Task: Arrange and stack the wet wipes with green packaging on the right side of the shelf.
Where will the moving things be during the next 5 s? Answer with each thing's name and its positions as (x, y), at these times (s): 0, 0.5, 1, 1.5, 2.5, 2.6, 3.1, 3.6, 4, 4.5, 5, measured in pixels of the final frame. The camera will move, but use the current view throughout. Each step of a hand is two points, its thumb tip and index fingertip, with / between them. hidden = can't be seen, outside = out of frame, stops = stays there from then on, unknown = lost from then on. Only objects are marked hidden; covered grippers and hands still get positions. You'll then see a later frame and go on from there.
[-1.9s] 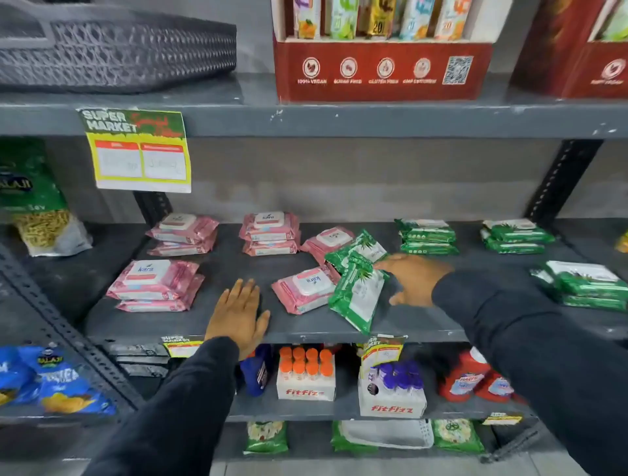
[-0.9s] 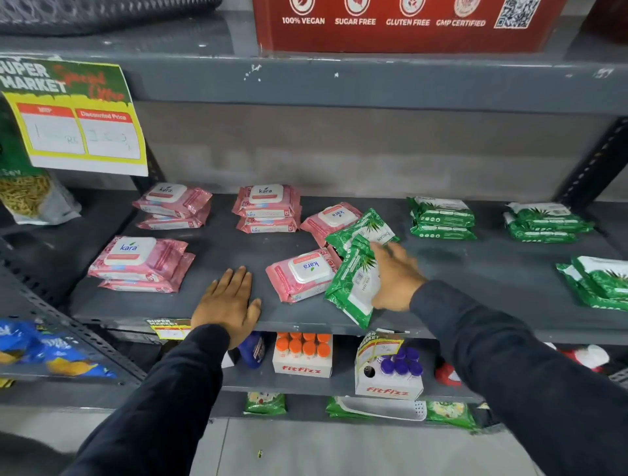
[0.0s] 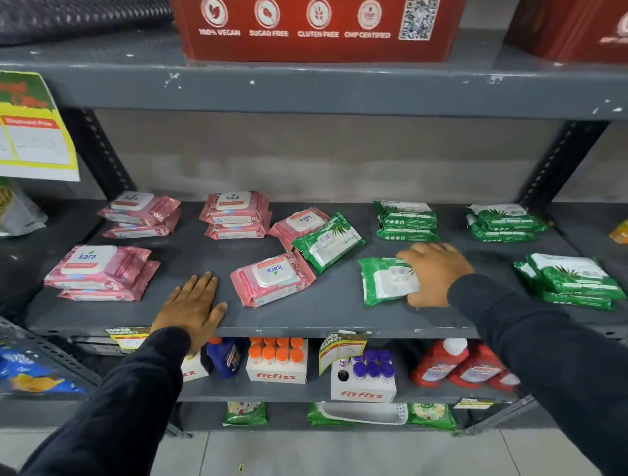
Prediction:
green wet wipes pack: (391, 280) (430, 289) (431, 287) (426, 293) (421, 288) (422, 289) (427, 311) stops
green wet wipes pack: (329, 242) (329, 242) (329, 242) (329, 242) (329, 242) (329, 242) (329, 242) (316, 251) (315, 252) (395, 248) (423, 277)
right hand: (413, 300)/(402, 256) (443, 308)/(433, 262) (444, 300)/(429, 253) (411, 267)/(443, 250) (428, 306)/(430, 261) (428, 305)/(430, 261) (395, 266)/(392, 225) (340, 254)/(312, 228) (342, 264)/(316, 233) (412, 270)/(404, 240) (435, 300)/(415, 245)

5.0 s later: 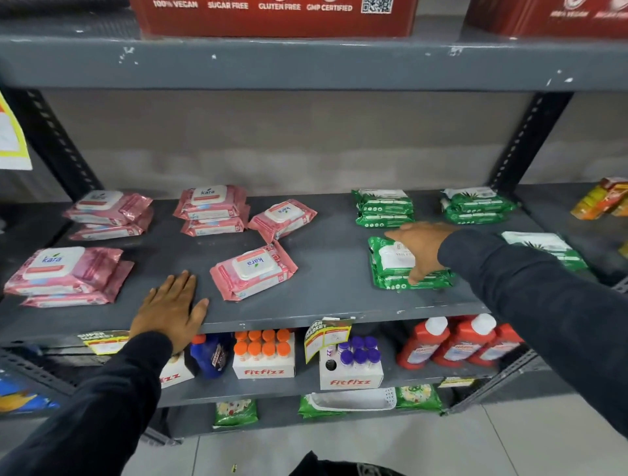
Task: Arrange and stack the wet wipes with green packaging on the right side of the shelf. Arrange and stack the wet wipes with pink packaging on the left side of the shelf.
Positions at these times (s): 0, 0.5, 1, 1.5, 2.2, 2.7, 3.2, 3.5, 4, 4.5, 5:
green wet wipes pack: (400, 257) (409, 255) (405, 256) (398, 267) (400, 260) (398, 261) (377, 254) stops
pink wet wipes pack: (253, 270) (253, 270) (253, 270) (253, 270) (253, 270) (253, 270) (253, 270) (250, 273) (230, 273) (205, 274) (199, 275)
left hand: (204, 299)/(190, 274) (205, 299)/(191, 275) (204, 299)/(191, 275) (204, 298)/(191, 275) (204, 299)/(190, 275) (204, 297)/(190, 275) (202, 300)/(186, 279) (190, 314)/(172, 288) (190, 315)/(159, 290) (193, 319)/(161, 290) (190, 319)/(148, 289)
right hand: (414, 280)/(392, 229) (436, 276)/(425, 225) (388, 259)/(401, 218) (429, 248)/(389, 232) (409, 279)/(399, 234) (412, 278)/(398, 233) (327, 258)/(308, 223) (269, 286)/(253, 254) (239, 290)/(233, 259) (219, 295)/(212, 251) (240, 260)/(189, 276)

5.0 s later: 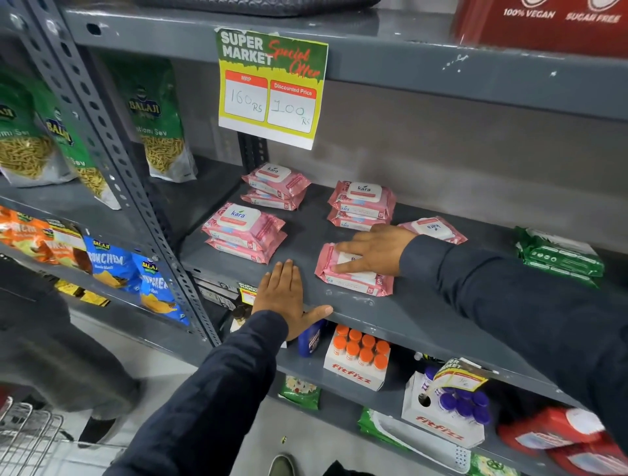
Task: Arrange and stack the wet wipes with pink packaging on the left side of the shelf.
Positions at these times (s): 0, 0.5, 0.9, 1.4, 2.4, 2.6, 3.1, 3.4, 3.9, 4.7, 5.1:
pink wet wipes pack: (434, 232) (434, 232) (434, 232) (434, 232) (415, 237) (413, 237) (417, 245) (434, 260) (354, 251) stops
right hand: (385, 265)/(334, 264) (362, 278)/(360, 248) (342, 274)/(372, 251) (362, 294)/(370, 254) (429, 260)/(413, 217) (432, 258)/(409, 221) (423, 266)/(413, 235) (424, 265)/(422, 238) (343, 263)/(349, 237) (390, 242)/(337, 242) (381, 249)/(336, 241)

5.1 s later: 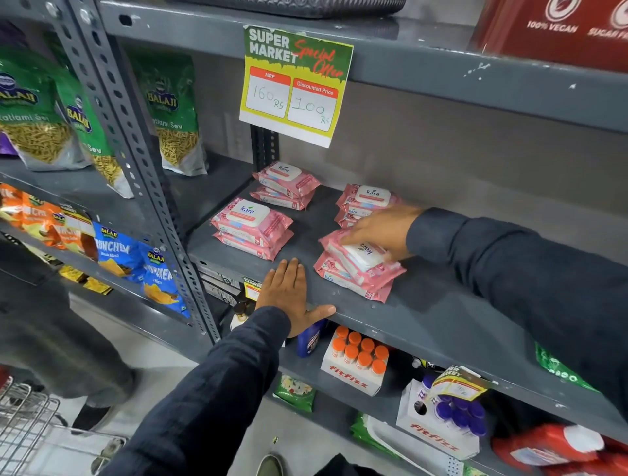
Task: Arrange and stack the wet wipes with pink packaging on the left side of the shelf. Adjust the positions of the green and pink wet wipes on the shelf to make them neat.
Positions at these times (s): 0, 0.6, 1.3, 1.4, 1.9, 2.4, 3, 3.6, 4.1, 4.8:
green wet wipes pack: (559, 370) (559, 370) (559, 370) (559, 370) (559, 370) (559, 370) (559, 370) (559, 370) (619, 388) (599, 378)
green wet wipes pack: (546, 355) (546, 355) (546, 355) (546, 355) (546, 355) (546, 355) (546, 355) (546, 355) (615, 358) (581, 345)
pink wet wipes pack: (351, 280) (351, 280) (351, 280) (351, 280) (351, 280) (351, 280) (356, 283) (363, 284) stops
pink wet wipes pack: (362, 257) (349, 251) (353, 252) stops
left hand: (334, 306)/(301, 262) (333, 306)/(300, 262) (333, 306)/(300, 262) (333, 306)/(300, 262) (333, 306)/(299, 263) (330, 299)/(302, 267) (311, 289)/(334, 271) (377, 363)/(370, 323) (556, 371)/(535, 333) (501, 301)/(477, 269)
right hand: (387, 253)/(343, 242) (365, 279)/(346, 223) (353, 275)/(359, 235) (354, 276)/(358, 235) (360, 248)/(376, 199) (440, 288)/(450, 267) (381, 297)/(376, 289) (519, 315)/(526, 279) outside (589, 344)/(585, 317)

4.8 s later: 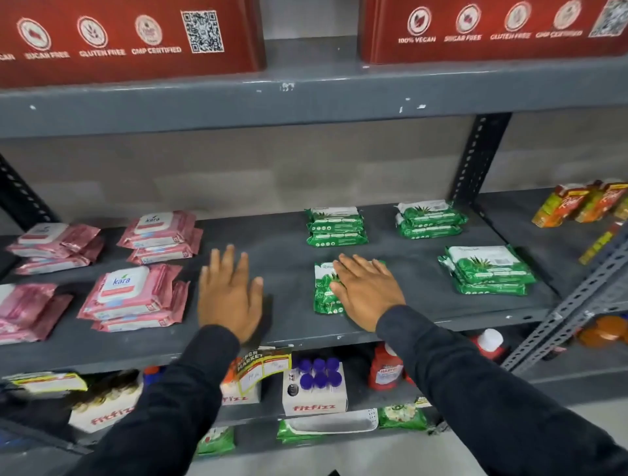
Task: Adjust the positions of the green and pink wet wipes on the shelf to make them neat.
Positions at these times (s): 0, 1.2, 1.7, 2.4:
green wet wipes pack: (334, 282) (351, 279) stops
left hand: (255, 278)/(240, 257) (251, 325)/(240, 303) (212, 301)/(211, 272) (146, 287)/(142, 275)
right hand: (334, 280)/(336, 258) (470, 257)/(471, 247) (337, 250)/(346, 232) (245, 318)/(263, 292)

